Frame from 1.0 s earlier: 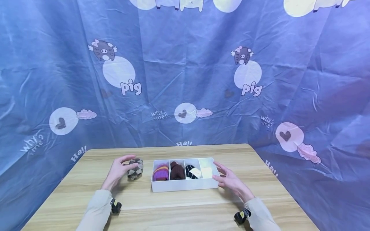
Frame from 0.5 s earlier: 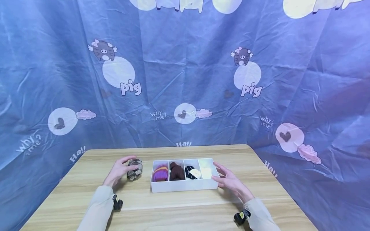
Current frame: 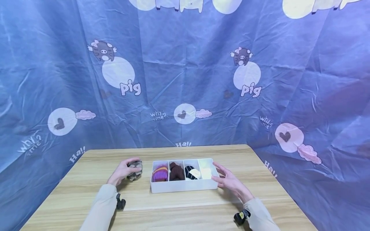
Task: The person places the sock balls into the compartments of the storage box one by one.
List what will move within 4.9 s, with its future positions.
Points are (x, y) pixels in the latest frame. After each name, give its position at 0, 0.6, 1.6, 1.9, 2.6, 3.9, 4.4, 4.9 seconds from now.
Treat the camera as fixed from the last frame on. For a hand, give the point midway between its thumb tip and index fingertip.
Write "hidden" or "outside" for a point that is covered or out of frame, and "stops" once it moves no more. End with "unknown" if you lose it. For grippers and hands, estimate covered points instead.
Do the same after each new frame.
gray-brown checkered sock ball: (135, 170) (135, 171) (140, 161) (146, 160) (155, 156) (182, 163) (192, 163) (202, 164)
left hand: (142, 165) (142, 166) (146, 156) (149, 155) (159, 152) (187, 160) (197, 160) (207, 161)

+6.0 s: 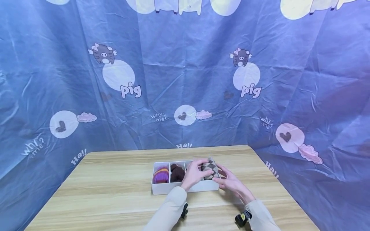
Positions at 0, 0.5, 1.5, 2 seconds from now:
left hand: (215, 168) (213, 171) (193, 165) (174, 163)

